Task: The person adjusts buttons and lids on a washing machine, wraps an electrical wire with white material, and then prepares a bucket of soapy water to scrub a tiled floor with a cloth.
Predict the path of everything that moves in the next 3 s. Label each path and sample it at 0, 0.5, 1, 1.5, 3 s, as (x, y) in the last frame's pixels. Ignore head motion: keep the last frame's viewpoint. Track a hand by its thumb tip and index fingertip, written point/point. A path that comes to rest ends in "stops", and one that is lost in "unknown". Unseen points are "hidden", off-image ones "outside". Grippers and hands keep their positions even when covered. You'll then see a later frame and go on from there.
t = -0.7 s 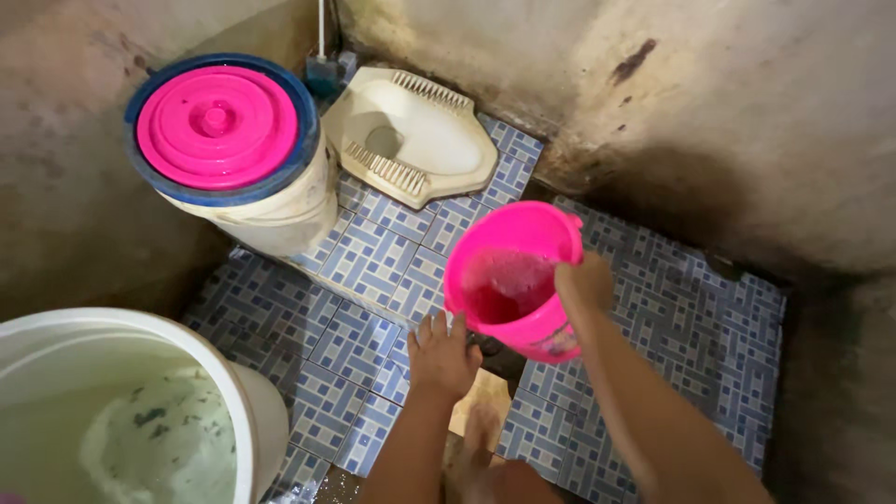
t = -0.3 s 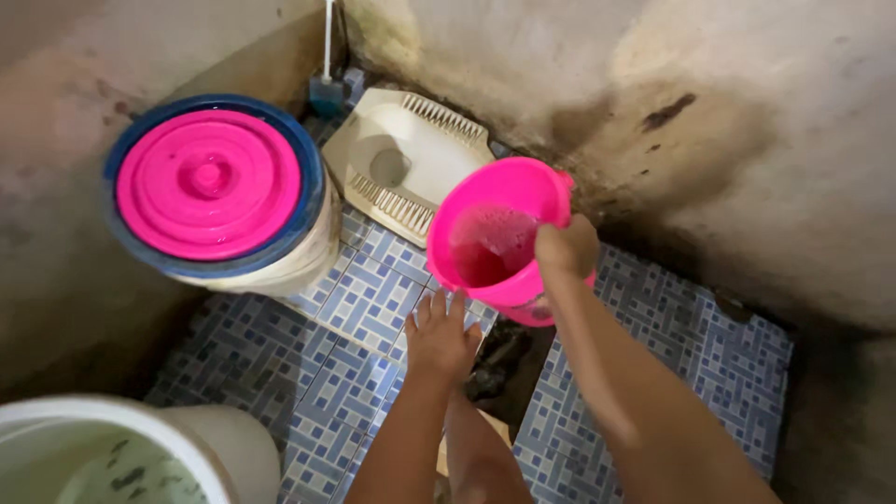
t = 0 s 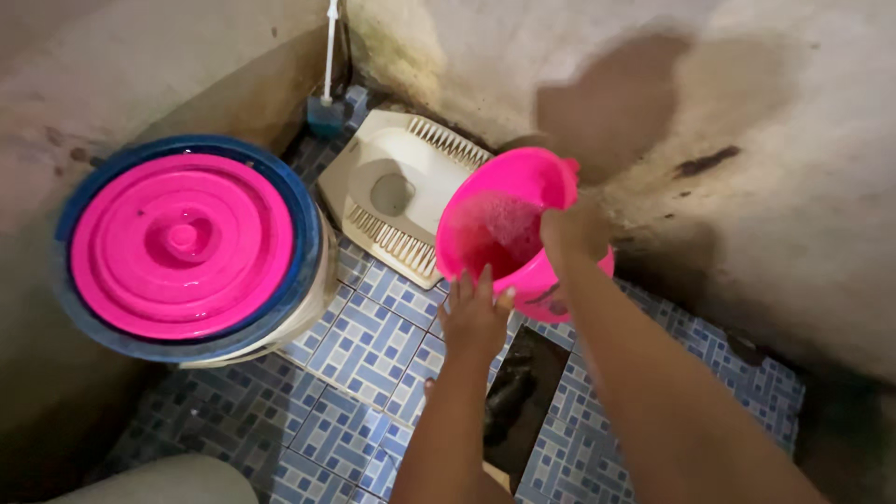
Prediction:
pink plastic bucket: (518, 235) (509, 155) (516, 123) (544, 111) (481, 283)
left hand: (512, 290)/(485, 266) (493, 207)/(476, 211) (493, 178)/(480, 181) (495, 166)/(486, 169) (422, 365)/(374, 345)
right hand: (558, 213)/(568, 209) (523, 133)/(535, 116) (522, 93)/(534, 84) (512, 82)/(527, 69) (554, 314)/(554, 304)

